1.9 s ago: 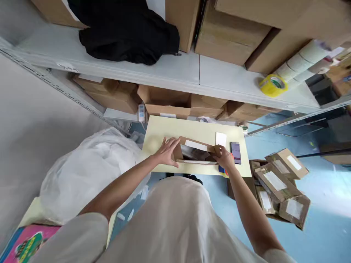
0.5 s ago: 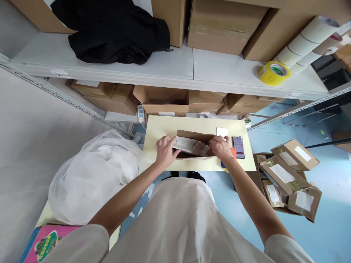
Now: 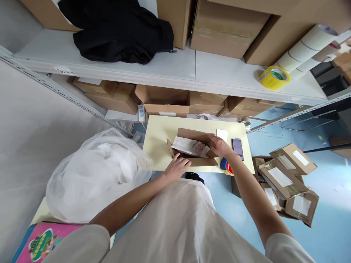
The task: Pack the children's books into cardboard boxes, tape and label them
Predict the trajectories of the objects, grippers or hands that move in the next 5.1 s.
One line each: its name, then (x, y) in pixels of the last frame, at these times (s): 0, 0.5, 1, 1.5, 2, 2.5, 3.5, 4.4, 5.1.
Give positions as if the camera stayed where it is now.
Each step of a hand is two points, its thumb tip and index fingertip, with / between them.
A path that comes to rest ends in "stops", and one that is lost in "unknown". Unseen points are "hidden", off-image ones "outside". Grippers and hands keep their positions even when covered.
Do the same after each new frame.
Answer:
left hand: (182, 167)/(193, 165) (175, 155)/(170, 143) (175, 154)/(170, 143) (175, 151)/(171, 141) (180, 157)/(179, 149) (177, 152)/(171, 138) unknown
right hand: (214, 146)/(207, 135) (217, 151)/(206, 143) (222, 152)/(208, 145) (217, 150)/(213, 144) (210, 157)/(210, 154) (208, 151)/(214, 141) (201, 149)/(200, 139) (200, 151)/(201, 137) (203, 138)/(205, 137)

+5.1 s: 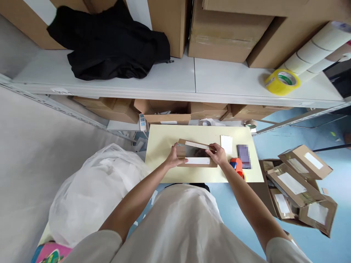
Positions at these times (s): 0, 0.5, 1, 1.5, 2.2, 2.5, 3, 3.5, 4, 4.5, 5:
small cardboard box with white labels: (197, 154) (195, 155) (201, 166) (203, 166) (198, 153) (197, 153) (197, 153) (196, 152) (194, 154) (195, 154) (199, 156)
blue and orange tape dispenser: (237, 167) (237, 167) (237, 167) (237, 167) (237, 167) (237, 167) (237, 167) (237, 167) (237, 167) (236, 170) (244, 158)
right hand: (207, 149)/(209, 147) (199, 149)/(201, 146) (190, 158)/(188, 148) (210, 156)/(211, 149) (212, 150)/(217, 142) (211, 149)/(210, 142) (205, 164)/(201, 146) (204, 163)/(202, 145) (204, 167)/(202, 149) (229, 175)/(233, 173) (253, 165)/(252, 171)

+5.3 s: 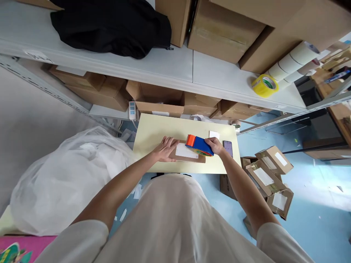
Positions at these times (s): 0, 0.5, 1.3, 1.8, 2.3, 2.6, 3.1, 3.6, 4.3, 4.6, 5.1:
blue and orange tape dispenser: (200, 145) (198, 146) (200, 147) (201, 147) (201, 147) (201, 147) (202, 148) (200, 148) (199, 147) (200, 147) (211, 152)
left hand: (175, 161)/(178, 142) (176, 161)/(178, 139) (187, 143)/(187, 146) (189, 146)/(190, 147) unknown
right hand: (204, 138)/(212, 145) (202, 141)/(208, 147) (205, 142)/(211, 148) (206, 142)/(211, 148) (206, 142)/(212, 148) (205, 143)/(212, 149) (206, 143)/(214, 148) (205, 143)/(212, 149) (203, 142)/(210, 148) (203, 142)/(209, 149) (214, 147)/(220, 153)

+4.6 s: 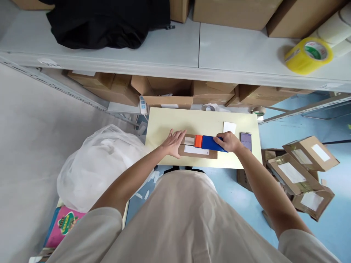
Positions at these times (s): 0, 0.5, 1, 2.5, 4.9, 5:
small cardboard box with white labels: (196, 148) (195, 146) (194, 145) (189, 144) (187, 136) (187, 136)
blue and orange tape dispenser: (210, 143) (223, 148) (226, 147) (226, 148) (227, 154) (227, 154)
left hand: (181, 158)/(187, 132) (179, 155)/(183, 134) (183, 155)/(185, 132) (214, 159)/(216, 147) unknown
right hand: (213, 138)/(221, 145) (227, 143)/(234, 150) (230, 144)/(237, 149) (229, 146)/(232, 152) (201, 142)/(204, 135) (202, 142)/(204, 135)

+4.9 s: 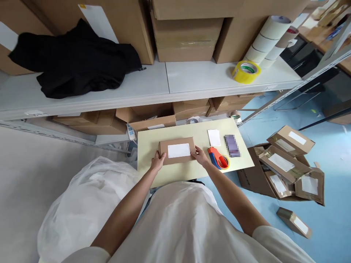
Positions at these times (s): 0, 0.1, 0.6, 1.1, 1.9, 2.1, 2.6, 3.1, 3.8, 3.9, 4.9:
small cardboard box with white labels: (178, 150) (177, 150) (177, 150) (177, 150) (178, 152) (178, 152) (180, 150) (176, 154) (172, 156) (176, 151) (179, 148)
blue and orange tape dispenser: (218, 159) (218, 159) (218, 159) (218, 158) (220, 154) (220, 149) (209, 169) (202, 170) (192, 161) (192, 151) (199, 181)
right hand: (191, 153)/(193, 146) (192, 153)/(193, 146) (192, 153)/(193, 148) (212, 168)/(216, 162) (228, 158)/(225, 163) (226, 148)/(222, 157) (211, 164)/(206, 168) (204, 165)/(199, 166) (197, 157)/(190, 159) (197, 147)/(191, 150) (202, 189)/(199, 174)

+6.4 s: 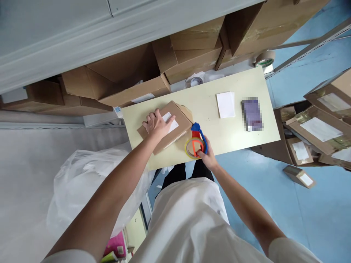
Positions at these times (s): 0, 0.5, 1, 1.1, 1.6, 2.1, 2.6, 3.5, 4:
small cardboard box with white labels: (165, 127) (172, 125) (175, 126) (176, 125) (167, 121) (169, 124) (171, 135) (172, 138) (173, 141)
blue and orange tape dispenser: (197, 142) (198, 115) (202, 161) (205, 152) (200, 116) (203, 145) (201, 126) (214, 121) (211, 133)
left hand: (173, 118)/(157, 111) (183, 126)/(177, 98) (183, 123)/(172, 99) (178, 121)/(162, 102) (183, 123)/(174, 102) (181, 123)/(168, 104) (185, 126)/(177, 107) (185, 129)/(179, 110) (180, 149)/(161, 132)
right hand: (197, 151)/(202, 134) (202, 123)/(199, 108) (205, 170)/(207, 153) (206, 161)/(209, 145) (207, 108)/(199, 110) (211, 142)/(205, 137) (203, 121)/(201, 120) (211, 121)/(203, 119) (221, 144)/(212, 126)

